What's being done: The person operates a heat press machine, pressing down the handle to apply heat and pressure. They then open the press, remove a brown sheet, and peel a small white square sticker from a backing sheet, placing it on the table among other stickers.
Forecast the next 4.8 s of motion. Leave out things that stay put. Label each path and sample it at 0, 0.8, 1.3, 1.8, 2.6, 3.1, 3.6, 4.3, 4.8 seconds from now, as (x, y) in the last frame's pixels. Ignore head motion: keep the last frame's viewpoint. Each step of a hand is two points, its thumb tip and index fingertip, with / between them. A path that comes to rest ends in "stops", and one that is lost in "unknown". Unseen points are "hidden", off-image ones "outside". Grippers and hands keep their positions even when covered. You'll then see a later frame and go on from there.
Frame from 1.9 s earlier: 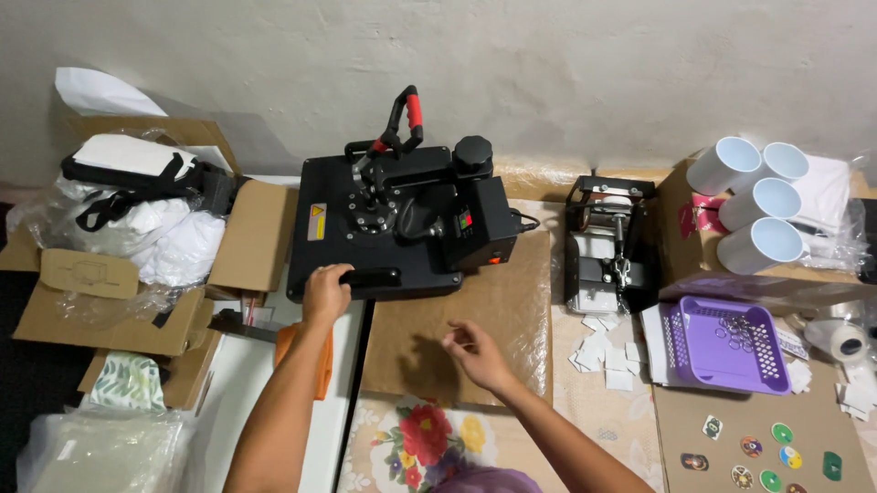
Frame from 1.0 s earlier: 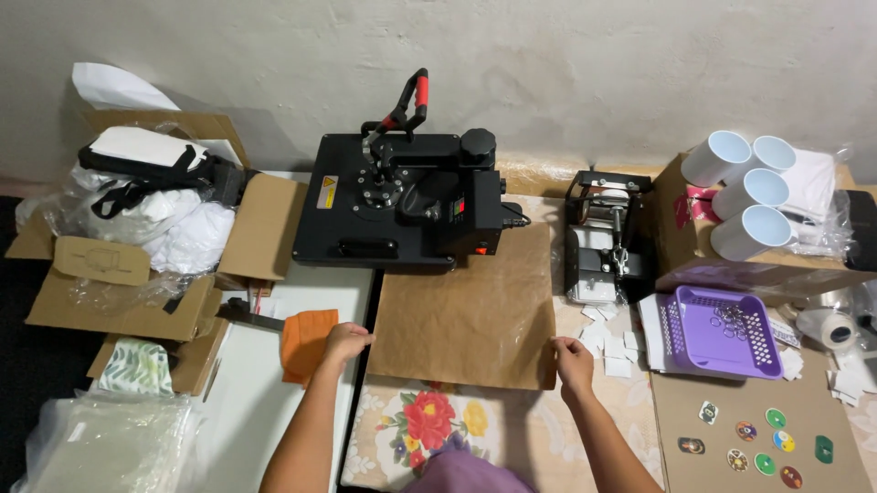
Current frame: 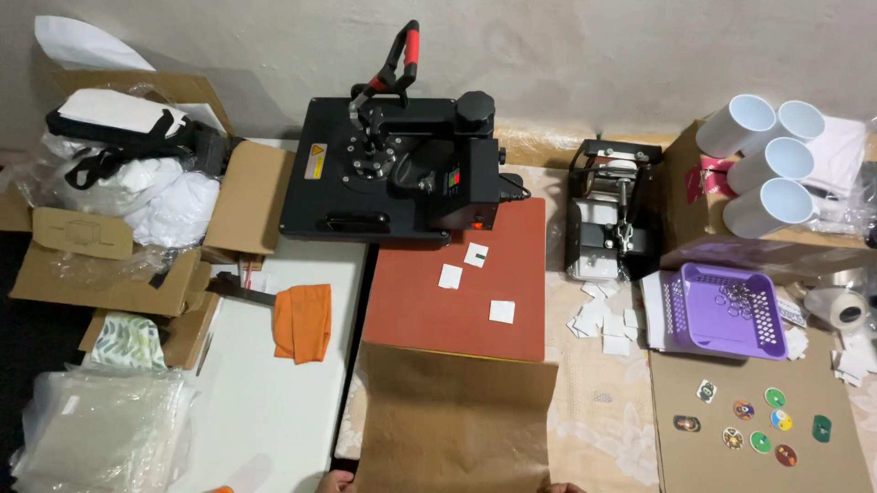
brown protective sheet: (455, 422) (439, 396) stops
white transfer paper square: (502, 311) (502, 311) (495, 308) (497, 330) (601, 474) (684, 482) outside outside (709, 485)
left hand: (364, 471)/(356, 469) (370, 360)/(354, 354) (421, 449)/(413, 444) (468, 403)/(461, 402) (571, 480)/(576, 411) (644, 481)/(641, 416) (702, 492)/(688, 425) outside/(671, 438) (677, 465)/(661, 415)
right hand: (544, 461)/(542, 467) (541, 359)/(556, 348) (489, 316)/(503, 289) (496, 334)/(505, 322) (595, 456)/(607, 442) (645, 470)/(667, 470) (713, 483)/(738, 486) outside (701, 477)/(710, 491)

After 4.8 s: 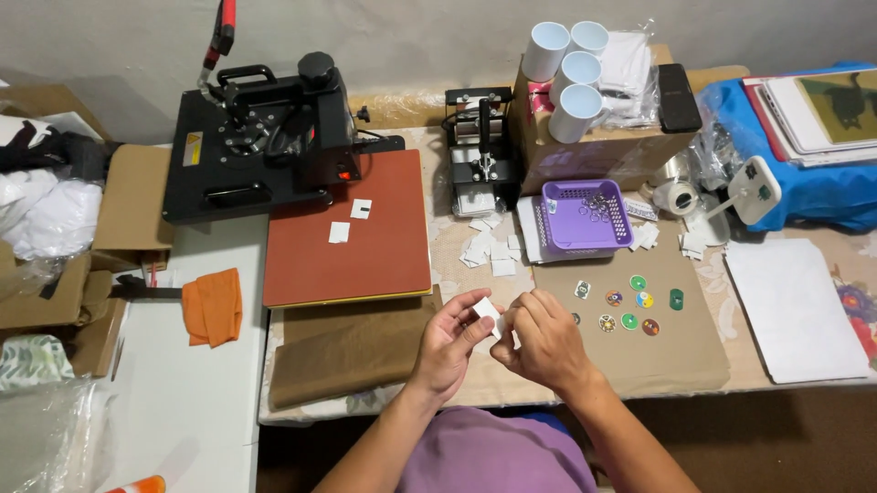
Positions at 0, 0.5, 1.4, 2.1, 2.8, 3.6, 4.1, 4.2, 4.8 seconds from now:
white transfer paper square: (488, 315) (572, 304) (639, 283) (633, 269) (574, 300) (555, 323) (532, 344) (533, 341) (586, 311)
blue patterned tag: hidden hidden hidden (596, 299) (598, 302) (568, 279) (536, 294) stops
left hand: (490, 320)/(486, 291) (571, 308)/(562, 287) (636, 292)/(626, 268) (655, 276)/(630, 250) (587, 309)/(560, 291) (568, 330)/(547, 316) (547, 347)/(526, 335) (548, 346)/(526, 335) (603, 315)/(574, 311)
right hand: (508, 325)/(513, 333) (596, 312)/(601, 309) (664, 293)/(668, 296) (648, 290)/(638, 278) (619, 306)/(623, 275) (598, 286)/(602, 262) (571, 306)/(558, 277) (577, 305)/(561, 279) (597, 326)/(588, 302)

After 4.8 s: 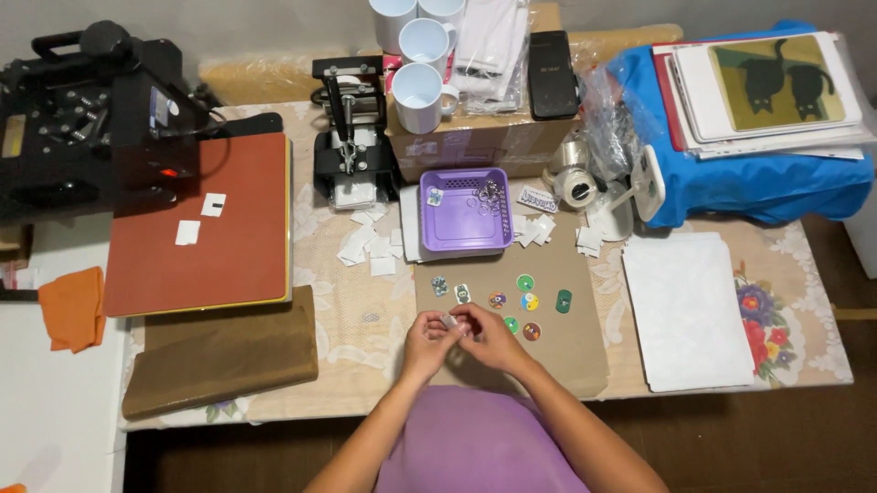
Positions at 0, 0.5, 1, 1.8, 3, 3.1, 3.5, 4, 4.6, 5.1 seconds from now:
white transfer paper square: (449, 322) (615, 258) hidden hidden hidden hidden hidden hidden hidden hidden
left hand: (465, 327)/(445, 318) (455, 352)/(445, 343) (429, 345)/(418, 329) (437, 328)/(422, 328) (437, 334)/(419, 336) (429, 349)/(413, 350) (368, 379)/(360, 387) (301, 384)/(296, 390) (359, 397)/(352, 404) (404, 391)/(397, 400)
right hand: (459, 339)/(454, 311) (592, 259)/(623, 263) (468, 318)/(471, 296) (456, 298)/(453, 280) (460, 308)/(461, 284) (467, 321)/(467, 300) (453, 366)/(455, 353) (456, 324)/(469, 298) (471, 314)/(491, 282) (500, 350)/(504, 332)

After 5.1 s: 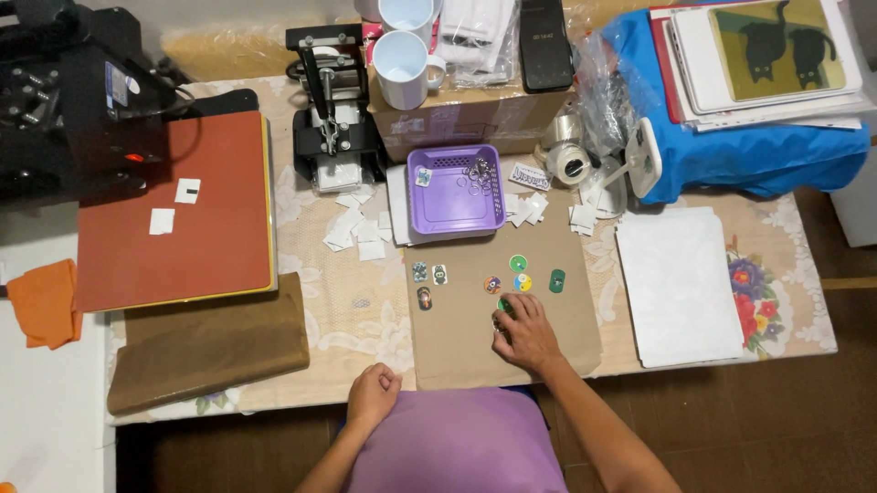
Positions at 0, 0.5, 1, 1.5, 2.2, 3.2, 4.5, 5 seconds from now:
round green tag: (518, 263) (518, 263) (518, 263) (518, 263) (502, 267) (487, 263) stops
dark green oblong tag: (556, 281) (556, 281) (556, 281) (556, 281) (556, 281) (540, 260) (511, 258) (511, 258)
left hand: (398, 377)/(392, 386) (414, 372)/(408, 379) (476, 351)/(469, 330) (501, 331)/(496, 313) (498, 316)/(485, 284) (473, 340)/(464, 320) (289, 348)/(284, 343) (221, 374)/(220, 371)
right hand: (495, 332)/(498, 314) (505, 340)/(496, 314) (538, 339)/(526, 313) (537, 315)/(536, 297) (507, 287)/(505, 257) (540, 274)/(544, 249) (349, 303)/(351, 287) (320, 246)/(338, 226)

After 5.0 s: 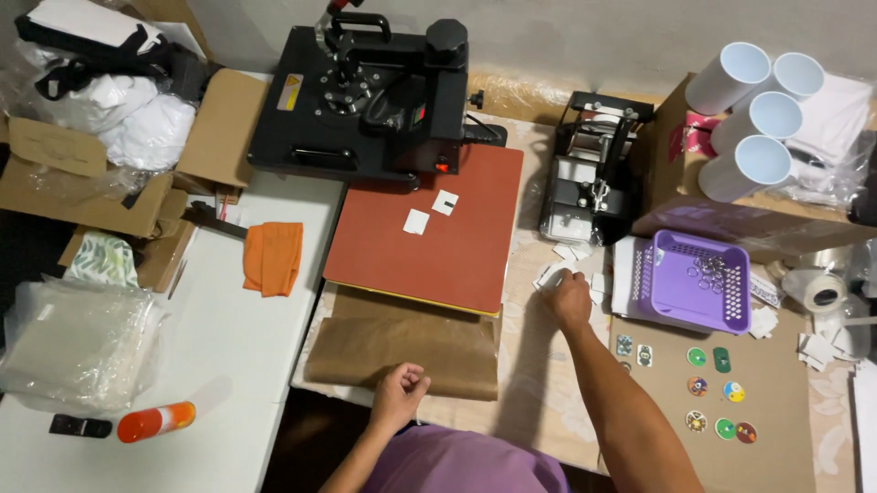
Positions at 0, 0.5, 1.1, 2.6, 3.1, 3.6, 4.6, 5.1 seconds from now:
white paper square with dark tape: (445, 203) (445, 203) (445, 204) (460, 257) (555, 333) (699, 387) (745, 404) (745, 415)
white transfer paper square: (417, 222) (417, 222) (417, 221) (437, 241) stops
left hand: (428, 377)/(423, 372) (409, 349)/(405, 344) (426, 232)/(406, 214) (455, 315)/(440, 300) (548, 343)/(542, 334) (690, 368)/(697, 367) (766, 442)/(757, 391) (760, 450)/(753, 404)
right hand: (544, 285)/(562, 272) (534, 303)/(555, 281) (453, 232)/(462, 210) (468, 264)/(469, 247) (565, 346)/(571, 338) (736, 402)/(746, 396) (781, 414)/(812, 434) (778, 434)/(801, 448)

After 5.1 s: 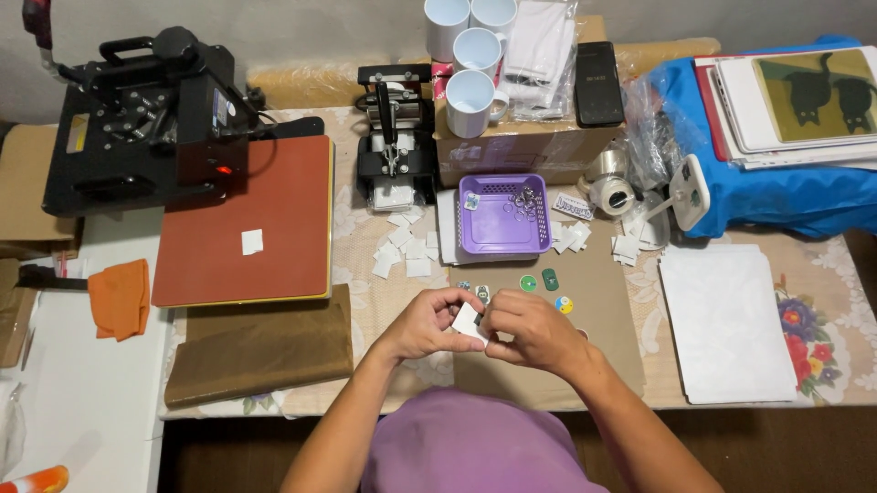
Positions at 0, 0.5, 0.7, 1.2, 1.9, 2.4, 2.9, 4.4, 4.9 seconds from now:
white paper square with dark tape: (470, 323) (466, 325) (467, 326) (468, 323) (478, 317) (479, 316) (507, 305) (431, 356) (438, 346)
left hand: (480, 350)/(482, 312) (479, 353)/(481, 313) (478, 355)/(479, 317) (485, 358)/(486, 318) (489, 349)/(492, 309) (487, 324)/(499, 302) (521, 323)/(511, 284) (444, 373)/(430, 345) (451, 365)/(435, 334)
right hand: (481, 331)/(493, 338) (486, 337)/(485, 339) (488, 337)/(486, 340) (486, 339)/(494, 339) (493, 330)/(500, 334) (501, 330)/(506, 332) (545, 299)/(532, 291) (504, 345)/(505, 308) (483, 333)/(486, 307)

